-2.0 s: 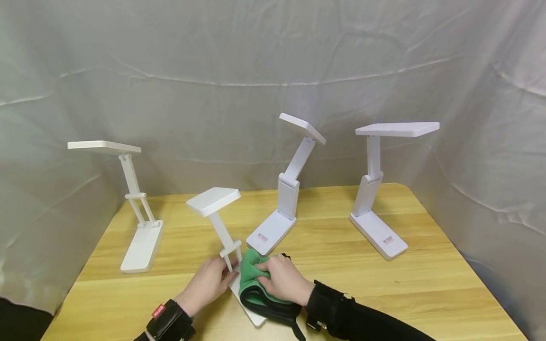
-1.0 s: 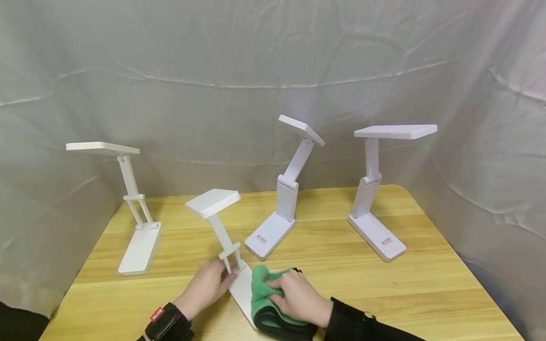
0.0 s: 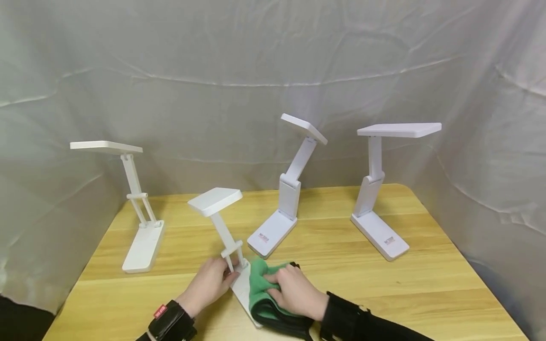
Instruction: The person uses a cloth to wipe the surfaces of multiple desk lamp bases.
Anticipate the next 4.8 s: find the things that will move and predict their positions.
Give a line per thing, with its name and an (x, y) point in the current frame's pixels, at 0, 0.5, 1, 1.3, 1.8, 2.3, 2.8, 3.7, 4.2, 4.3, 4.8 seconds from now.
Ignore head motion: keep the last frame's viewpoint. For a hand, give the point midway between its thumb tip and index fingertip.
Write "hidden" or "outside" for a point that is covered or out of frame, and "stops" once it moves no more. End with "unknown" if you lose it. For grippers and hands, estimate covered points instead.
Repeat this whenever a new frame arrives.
white folding desk lamp: (231, 248) (231, 248) (231, 248) (231, 248) (231, 247) (232, 248) (233, 247) (234, 255) (247, 263) stops
green cloth with black trim: (273, 298) (266, 293) (266, 293) (280, 306) (267, 299) (276, 299) (279, 300) (281, 296) (289, 292) stops
left hand: (240, 270) (240, 269) (240, 269) (239, 270) (239, 270) (240, 271) (242, 270) (248, 284) (259, 289) (260, 287) (264, 274)
right hand: (264, 284) (259, 278) (260, 279) (269, 290) (259, 307) (268, 309) (270, 307) (269, 300) (281, 291) (279, 290) (275, 292)

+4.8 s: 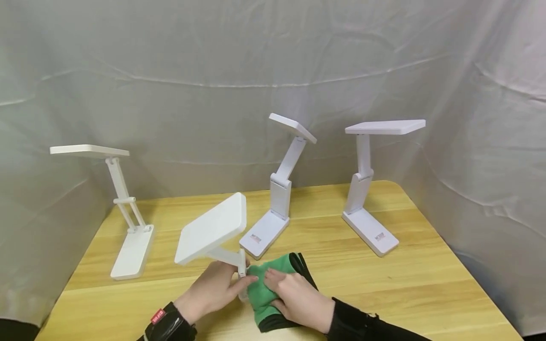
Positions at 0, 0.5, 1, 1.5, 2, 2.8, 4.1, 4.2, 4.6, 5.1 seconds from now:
green cloth with black trim: (278, 292) (289, 287) (277, 287) (273, 287) (276, 287) (276, 290) (281, 291) (288, 290) (274, 290) (274, 289)
right hand: (268, 292) (277, 286) (272, 288) (263, 287) (269, 287) (269, 292) (275, 294) (281, 292) (268, 294) (268, 291)

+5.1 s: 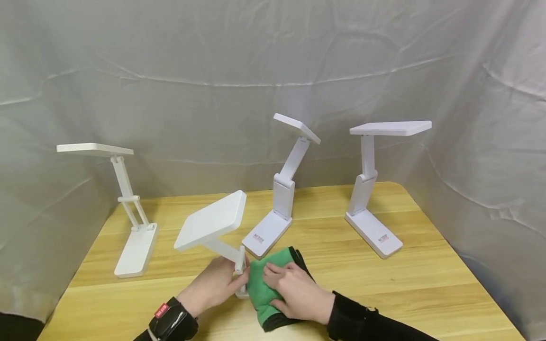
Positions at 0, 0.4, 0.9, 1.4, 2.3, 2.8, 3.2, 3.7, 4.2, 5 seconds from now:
green cloth with black trim: (276, 289) (290, 291) (286, 291) (283, 294) (303, 282) (303, 282) (302, 290) (303, 296) (302, 292) (304, 289)
left hand: (251, 269) (250, 269) (249, 269) (249, 269) (251, 285) stops
right hand: (270, 291) (282, 292) (281, 297) (278, 297) (295, 274) (299, 279) (297, 284) (295, 288) (295, 284) (299, 282)

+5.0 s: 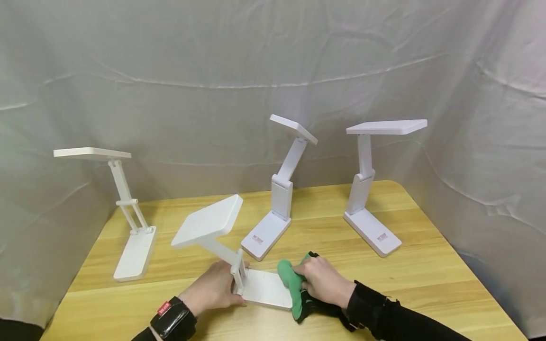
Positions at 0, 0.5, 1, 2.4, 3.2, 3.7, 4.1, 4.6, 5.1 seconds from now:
white folding desk lamp: (235, 260) (236, 258) (236, 256) (228, 250) stops
green cloth with black trim: (303, 289) (293, 305) (302, 287) (270, 303) (279, 310) (272, 301) (263, 293) (270, 301) (279, 308)
left hand: (248, 285) (250, 286) (251, 284) (238, 273) stops
right hand: (298, 283) (293, 298) (297, 278) (258, 289) (268, 294) (261, 283) (255, 274) (259, 280) (265, 288)

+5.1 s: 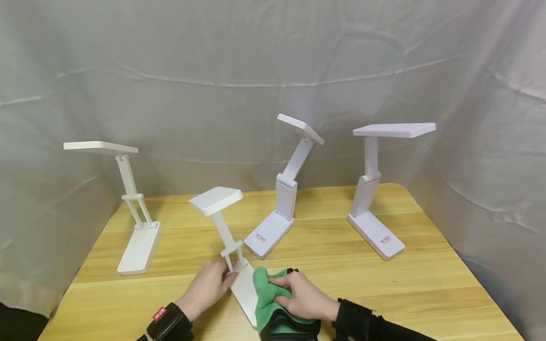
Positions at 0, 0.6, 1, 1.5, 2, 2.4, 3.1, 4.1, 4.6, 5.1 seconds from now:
green cloth with black trim: (281, 307) (282, 308) (272, 300) (269, 295) (272, 299) (279, 304) (277, 299) (285, 298) stops
left hand: (239, 271) (239, 272) (239, 271) (238, 271) (238, 271) (239, 271) (238, 272) (243, 279) (252, 284) (253, 265)
right hand: (267, 287) (269, 289) (263, 281) (260, 279) (263, 281) (271, 300) (271, 311) (273, 305) (270, 288) (273, 288)

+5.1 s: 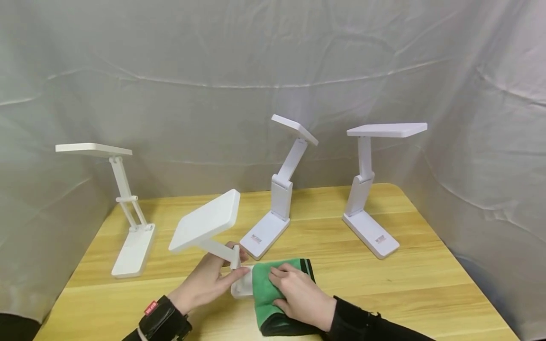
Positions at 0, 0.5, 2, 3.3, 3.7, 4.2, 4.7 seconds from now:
green cloth with black trim: (282, 296) (280, 298) (276, 296) (292, 292) (269, 293) (270, 293) (272, 291)
right hand: (269, 289) (269, 289) (265, 285) (280, 287) (257, 291) (257, 289) (263, 288)

